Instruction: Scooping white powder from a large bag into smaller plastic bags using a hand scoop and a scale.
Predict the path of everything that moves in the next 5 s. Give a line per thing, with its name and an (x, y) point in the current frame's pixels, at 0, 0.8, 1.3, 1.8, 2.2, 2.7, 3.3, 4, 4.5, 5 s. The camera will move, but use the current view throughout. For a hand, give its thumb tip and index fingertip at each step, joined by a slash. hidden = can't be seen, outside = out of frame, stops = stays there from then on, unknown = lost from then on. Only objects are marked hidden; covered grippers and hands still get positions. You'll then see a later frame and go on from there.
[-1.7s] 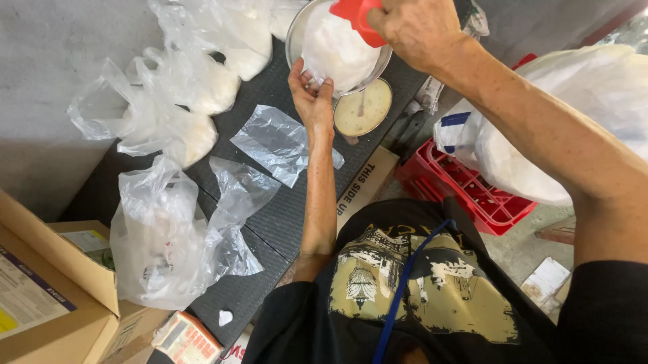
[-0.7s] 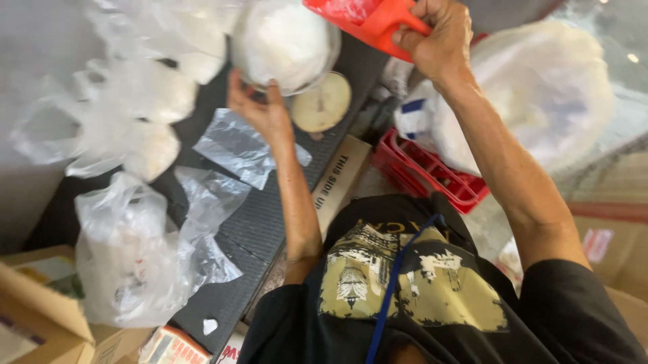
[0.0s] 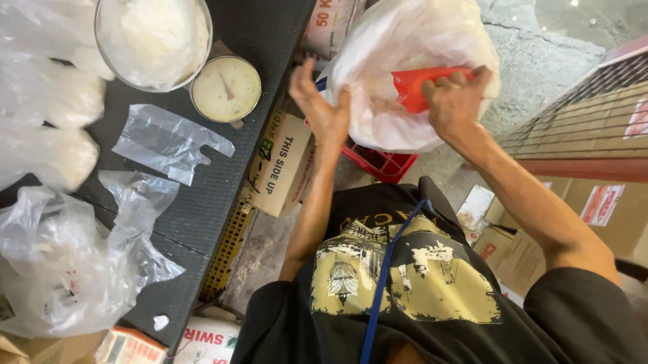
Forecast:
red plastic scoop: (420, 86) (416, 85) (421, 91) (419, 88) (416, 84) (422, 71) (367, 38) outside outside outside
large white sack with blue stripe: (413, 73) (423, 63) (448, 55) (463, 45) (428, 47) (395, 40) (389, 55) (345, 83) stops
clear plastic bag of white powder: (154, 36) (154, 36) (154, 36) (154, 36) (154, 36) (154, 36) (154, 36) (128, 30) (135, 33) (130, 35)
left hand: (344, 86)/(306, 60) (376, 114)/(342, 95) (398, 104)/(378, 80) (459, 98)/(456, 64) (386, 76)/(353, 60) (339, 71)/(318, 69) (335, 84)/(308, 78) (87, 51)/(63, 60) (82, 44)/(54, 32) (74, 47)/(44, 35)
right hand: (443, 88)/(440, 95) (436, 88)/(429, 91) (440, 95)/(435, 95) (432, 99)/(437, 96) (430, 97)/(442, 91) (450, 88)/(463, 81) (408, 51)/(417, 47) outside (92, 9)/(100, 9) (112, 16)/(123, 22)

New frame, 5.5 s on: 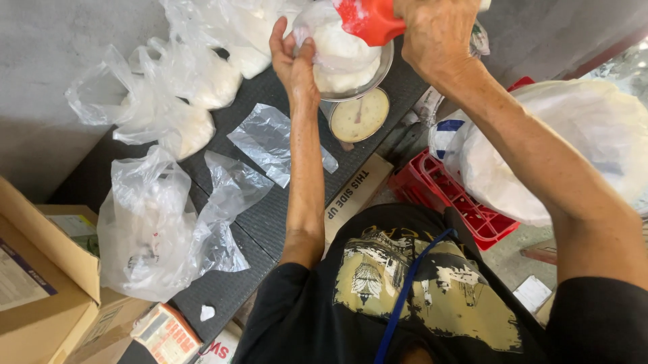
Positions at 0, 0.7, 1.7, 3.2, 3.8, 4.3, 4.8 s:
red plastic scoop: (371, 19) (574, 108) (537, 158) (557, 179) (553, 176) (571, 196) (570, 177)
large white sack with blue stripe: (547, 150) (547, 150) (571, 144) (573, 146) (576, 151) (647, 159) (577, 143)
clear plastic bag of white powder: (340, 49) (354, 58) stops
left hand: (309, 42)/(282, 19) (332, 91)/(303, 84) (482, 171)/(464, 141) (490, 144)/(473, 130) (501, 164)/(466, 137) (592, 179)/(586, 138) (494, 126)/(475, 114)
right hand: (421, 23)/(406, 17) (630, 142)/(646, 144) (549, 170)/(548, 167) (577, 202)/(590, 202) (578, 194)/(565, 186) (566, 202)/(577, 196) (592, 208)/(608, 211)

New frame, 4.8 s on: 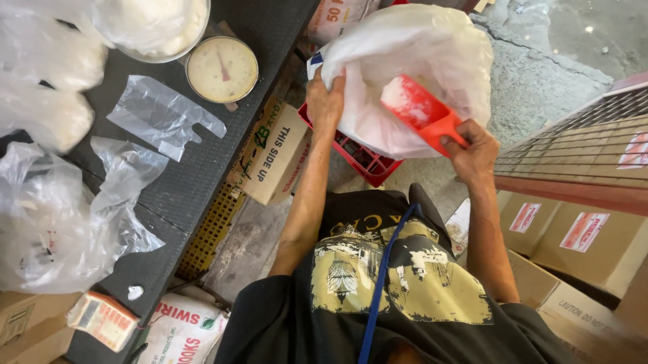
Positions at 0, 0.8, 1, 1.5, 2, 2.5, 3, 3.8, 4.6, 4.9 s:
red plastic scoop: (423, 112) (435, 113) (436, 108) (426, 101) (407, 106) (394, 114) (416, 107) (411, 99) (209, 11) outside
large white sack with blue stripe: (407, 79) (413, 90) (418, 91) (411, 86) (408, 84) (409, 88) (391, 72) (389, 83) (325, 117) (156, 151)
left hand: (343, 73)/(327, 64) (378, 112)/(361, 86) (382, 114)/(367, 89) (369, 109)/(350, 85) (371, 109)/(353, 86) (368, 110)/(350, 89) (343, 84)/(328, 78) (345, 92)/(335, 93) (308, 123)/(298, 105) (128, 76)/(113, 60)
right hand: (445, 138)/(457, 139) (453, 129)/(451, 122) (454, 113)/(447, 111) (443, 109)/(434, 108) (416, 118)/(420, 110) (402, 125)/(410, 118) (438, 133)/(450, 134) (431, 124)/(441, 127) (254, 23)/(253, 22) (208, 7)/outside

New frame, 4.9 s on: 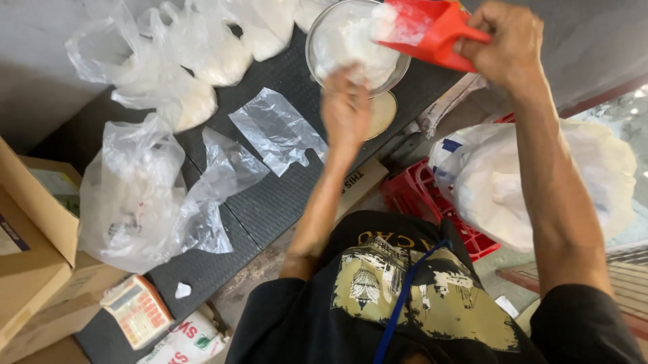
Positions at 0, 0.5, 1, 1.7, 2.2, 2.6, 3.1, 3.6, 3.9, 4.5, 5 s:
red plastic scoop: (425, 31) (356, 26) (337, 14) (326, 20) (387, 28) (477, 73) (564, 188) (529, 169) (553, 183) (549, 190) (561, 190)
large white sack with blue stripe: (532, 182) (532, 182) (532, 182) (532, 182) (532, 182) (532, 182) (635, 185) (631, 182) (630, 184) outside outside
clear plastic bag of white powder: (354, 43) (346, 53) (343, 50) (331, 53) (339, 46) (368, 57) stops
left hand: (365, 82)/(359, 66) (315, 34)/(313, 20) (306, 29)/(296, 9) (304, 31)/(290, 10) (299, 37)/(282, 18) (311, 68)/(286, 52) (471, 165)/(453, 144) (492, 191)/(467, 167) (503, 191)/(470, 166) (520, 170)/(514, 146) (554, 163)/(539, 139)
right hand: (462, 49)/(474, 38) (379, 19)/(372, 14) (361, 7)/(366, 6) (346, 32)/(350, 27) (424, 41)/(432, 28) (505, 89)/(508, 83) (593, 202)/(601, 194) (543, 180)/(547, 167) (579, 194)/(582, 184) (572, 201)/(568, 195) (571, 203)/(578, 196)

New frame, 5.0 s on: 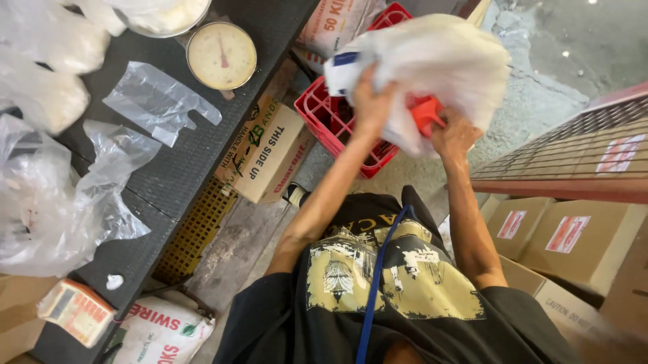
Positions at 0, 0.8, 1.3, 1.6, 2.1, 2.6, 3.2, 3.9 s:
red plastic scoop: (425, 113) (439, 85) (423, 79) (437, 101) (442, 110) (438, 122) (428, 123) (424, 118)
large white sack with blue stripe: (427, 79) (408, 69) (418, 68) (426, 82) (437, 97) (428, 105) (440, 108) (448, 97)
left hand: (397, 87)/(381, 64) (367, 87)/(347, 72) (395, 73)/(403, 24) (383, 75)/(402, 34) (412, 99)/(433, 58) (388, 109)/(401, 69) (392, 117)/(386, 76) (406, 113)/(395, 76)
right hand: (435, 124)/(441, 116) (463, 90)/(465, 82) (432, 69)/(437, 63) (452, 105)/(454, 94) (463, 106)/(461, 103) (450, 135)/(451, 123) (445, 129)/(437, 127) (427, 121)/(434, 112)

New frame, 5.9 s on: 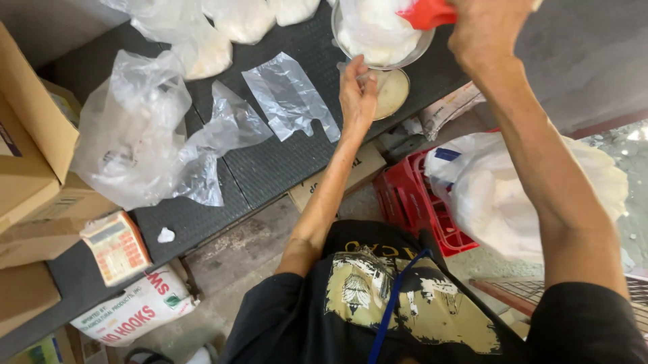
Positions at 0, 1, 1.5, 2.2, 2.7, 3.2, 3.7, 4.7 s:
red plastic scoop: hidden (442, 58) (533, 151) (508, 195) (529, 195) (539, 207) (539, 207) hidden
large white sack with blue stripe: (521, 194) (521, 194) (521, 194) (565, 202) (574, 199) (561, 199) stops
clear plastic bag of white powder: (379, 30) (377, 38) (385, 58) (385, 58) (385, 58) (385, 58) (414, 23) (422, 18)
left hand: (374, 77)/(362, 57) (366, 50)/(347, 30) (471, 163)/(457, 134) (496, 195)/(485, 163) (501, 193)/(481, 164) (413, 100)/(396, 84) (398, 24)/(377, 16) outside

